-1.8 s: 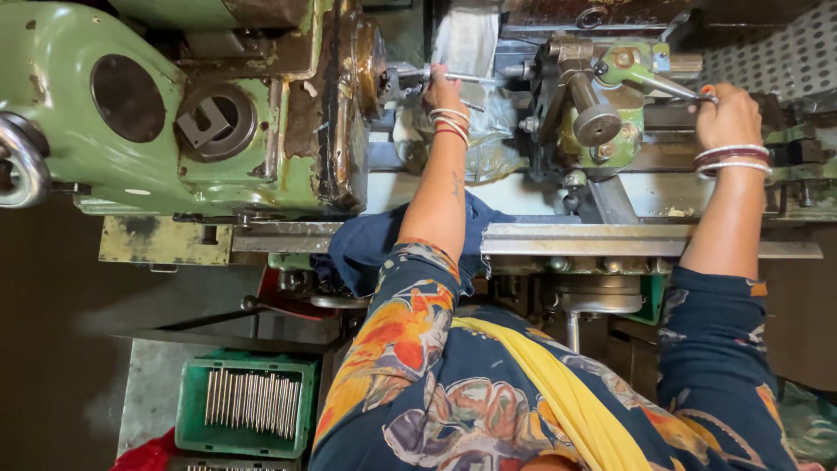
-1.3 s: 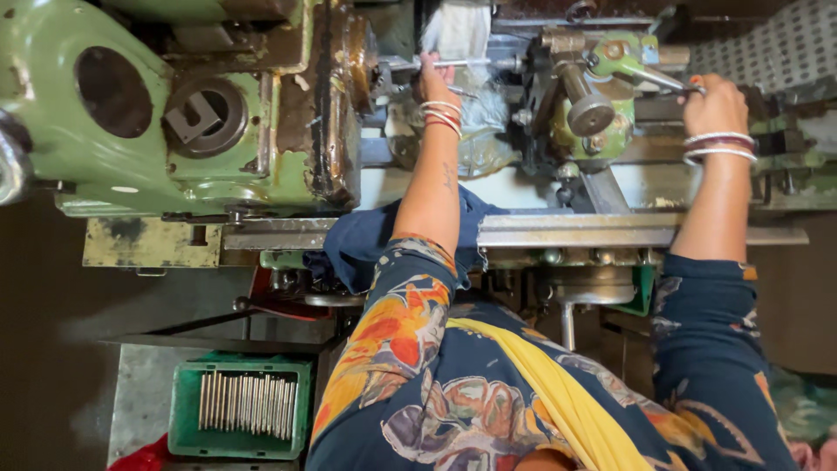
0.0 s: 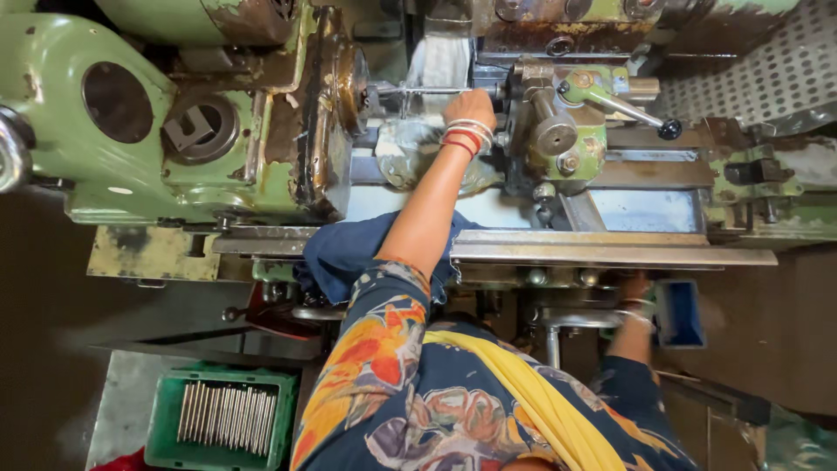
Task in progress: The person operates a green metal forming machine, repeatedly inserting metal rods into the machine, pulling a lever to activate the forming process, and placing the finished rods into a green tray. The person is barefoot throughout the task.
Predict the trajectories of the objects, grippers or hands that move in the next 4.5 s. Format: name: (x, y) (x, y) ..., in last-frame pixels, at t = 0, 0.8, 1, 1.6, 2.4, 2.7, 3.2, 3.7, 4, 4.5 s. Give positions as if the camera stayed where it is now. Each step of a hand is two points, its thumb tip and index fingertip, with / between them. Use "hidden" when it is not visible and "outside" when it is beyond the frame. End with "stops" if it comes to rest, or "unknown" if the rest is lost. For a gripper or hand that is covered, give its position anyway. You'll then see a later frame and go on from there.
steel rod: hidden (282, 334) (273, 366) (267, 372) hidden hidden hidden hidden hidden hidden
steel rod: hidden hidden hidden hidden hidden outside outside (251, 380) (277, 389) (274, 355)
small metal clamp (lathe dog): hidden (284, 323) (313, 337) (285, 341) (414, 295) (408, 285) (385, 298) (334, 324) (287, 337) (288, 337)
left hand: (482, 108)/(482, 107) (291, 326)/(278, 319) (313, 343)/(296, 330) (284, 346)/(266, 335) (160, 452)/(159, 452) outside outside (257, 368)/(262, 359) (282, 352)/(282, 329) (291, 343)/(278, 330)
right hand: (656, 250)/(664, 240) (372, 318)/(372, 317) (340, 325)/(336, 331) (313, 327)/(314, 333) (426, 301)/(431, 309) (419, 289)/(421, 297) (395, 303)/(400, 309) (342, 328)/(344, 334) (312, 334)/(309, 347) (309, 320)/(306, 335)

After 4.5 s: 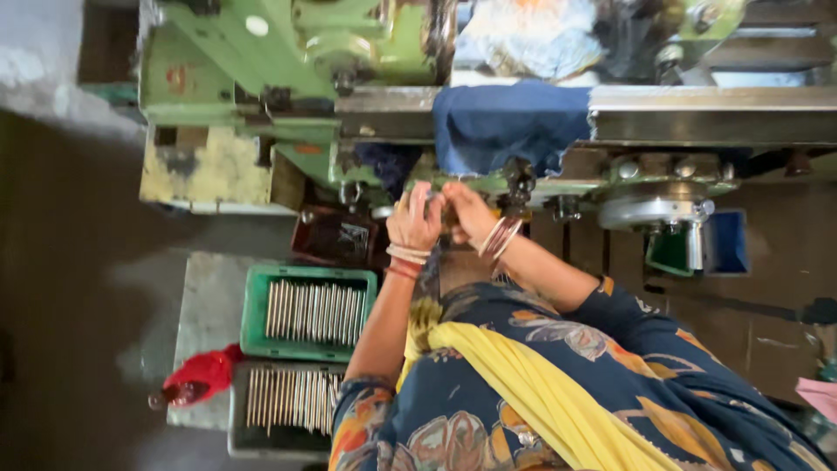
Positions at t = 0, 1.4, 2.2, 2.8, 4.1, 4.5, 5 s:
steel rod: (426, 209) (326, 255) (334, 252) (343, 230) outside outside outside
small metal clamp (lathe dog): (433, 196) (325, 251) (333, 249) (342, 228) outside outside outside
left hand: (445, 197)/(431, 183) (337, 228)/(336, 247) (344, 227)/(342, 242) (354, 204)/(352, 227) outside outside outside
right hand: (448, 183)/(444, 201) (617, 350)/(613, 360) (643, 361)/(638, 367) (702, 372)/(696, 375) outside outside outside

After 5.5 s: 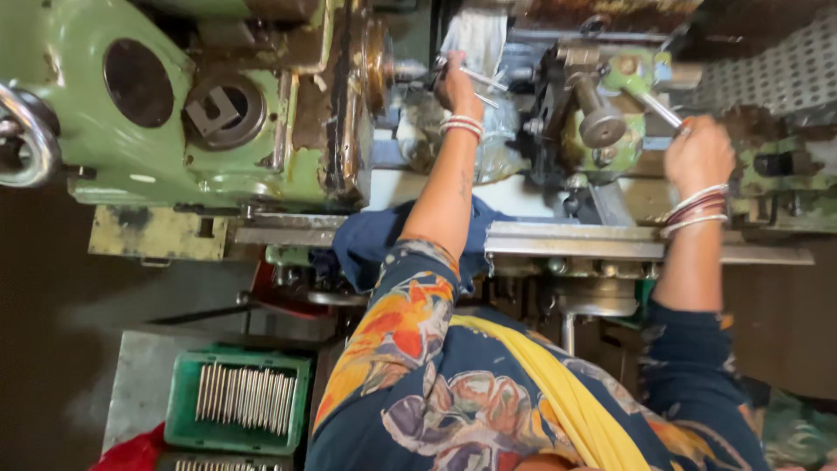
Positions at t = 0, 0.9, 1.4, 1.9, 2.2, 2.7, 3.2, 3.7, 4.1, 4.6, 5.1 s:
metal lever with black knob: (658, 107) (657, 104) (676, 98) stops
steel rod: (479, 98) (468, 94) (456, 101) (440, 111) (397, 211) (342, 339) (371, 345) (285, 391) hidden hidden hidden
steel rod: hidden hidden hidden hidden hidden hidden hidden hidden outside outside (234, 395)
small metal clamp (lathe dog): hidden hidden hidden (411, 90) (215, 249) (377, 316) (391, 321) (460, 263) (491, 278) (447, 272) (435, 287)
left hand: (446, 31)/(457, 44) (427, 35)/(449, 41) (505, 90)/(489, 82) (466, 122)/(438, 94) (203, 263)/(208, 256) (365, 337)/(353, 324) (373, 341)/(352, 329) (279, 391)/(278, 383) outside outside (199, 378)/(199, 380)
right hand: (680, 129)/(681, 122) (682, 131)/(694, 113) outside (668, 282)/(671, 276) (524, 327)/(521, 319) (381, 310)/(381, 322) (389, 320)/(389, 330) (462, 278)/(465, 285) (494, 289)/(493, 297) (449, 284)/(451, 293) (434, 300)/(435, 308)

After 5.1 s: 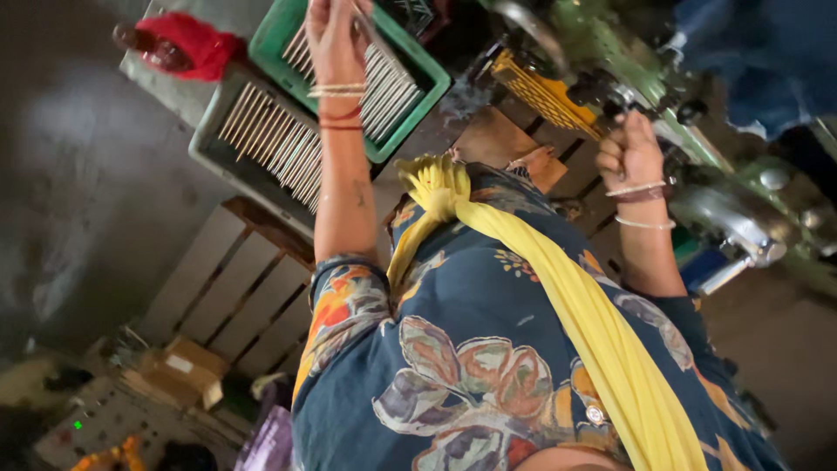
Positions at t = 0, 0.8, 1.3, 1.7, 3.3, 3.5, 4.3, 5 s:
steel rod: (382, 47) (566, 98) (551, 68) (553, 74) outside outside outside outside
small metal clamp (lathe dog): (628, 101) (611, 46) (583, 82) (560, 159) outside outside outside outside
left hand: outside (603, 73)/(618, 38) (617, 102)/(627, 71) (587, 187)/(574, 174) outside outside outside outside
right hand: (635, 112)/(625, 120) (641, 73)/(630, 76) (603, 81)/(591, 105) (558, 149)/(544, 178) outside outside outside outside

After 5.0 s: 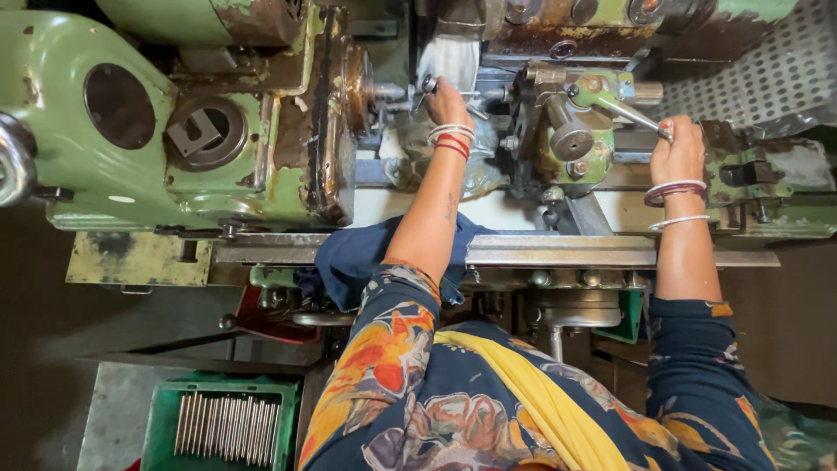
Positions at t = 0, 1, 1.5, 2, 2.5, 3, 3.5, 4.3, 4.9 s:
metal lever with black knob: (630, 114) (628, 112) (630, 109) (634, 109) (617, 125) (630, 115) (637, 114) (637, 114) hidden
steel rod: (468, 94) (468, 94) (459, 111) (449, 110) (459, 110) (463, 110) (356, 238) (213, 410) outside
steel rod: (466, 106) (465, 108) (454, 105) (442, 96) (449, 97) (447, 95) (445, 93) (445, 93) hidden
small metal clamp (lathe dog): (411, 93) (411, 93) hidden hidden hidden hidden hidden (200, 362) (205, 404)
small metal clamp (lathe dog): (428, 84) (432, 81) (424, 90) (412, 92) (408, 95) (408, 95) (409, 93) hidden hidden
metal measuring gauge: hidden hidden hidden hidden hidden hidden hidden (357, 211) (316, 286)
left hand: (433, 63)/(435, 75) (439, 56)/(445, 67) (427, 64)/(433, 82) (407, 62)/(423, 64) (406, 63)/(426, 67) (406, 61)/(424, 61) (495, 113)/(480, 107) (189, 367)/(200, 367) (188, 426)/(204, 410)
right hand: (667, 120)/(664, 121) (663, 125)/(660, 124) (661, 126)/(659, 121) (665, 110)/(661, 120) (645, 150)/(649, 147) (669, 148)/(668, 122) (742, 268)/(753, 259) (341, 207)/(345, 180) unknown

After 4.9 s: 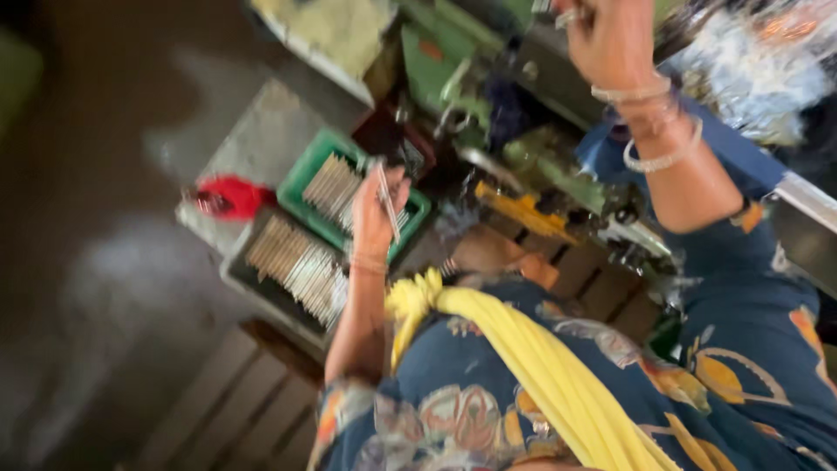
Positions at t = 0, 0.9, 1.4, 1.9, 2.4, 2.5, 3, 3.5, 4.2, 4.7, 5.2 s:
steel rod: (388, 203) (474, 178) (469, 175) (337, 179) (366, 192) (378, 191) (501, 195) (470, 195) (529, 210) (380, 216) hidden
small metal clamp (lathe dog): (378, 165) (459, 127) (463, 128) (308, 142) (367, 187) (378, 185) (501, 192) (499, 232) (533, 192) (639, 209) (636, 217)
metal measuring gauge: (642, 105) (498, 165) (504, 197) (649, 118) hidden hidden hidden hidden hidden hidden hidden
left hand: (374, 171)/(388, 167) (456, 137)/(473, 149) (452, 137)/(473, 141) (334, 151)/(342, 153) (383, 184)/(369, 183) (397, 185)/(382, 178) (519, 199)/(515, 177) (509, 230)/(509, 211) (542, 201)/(525, 189) (387, 218)/(389, 201) (323, 282)/(315, 269)

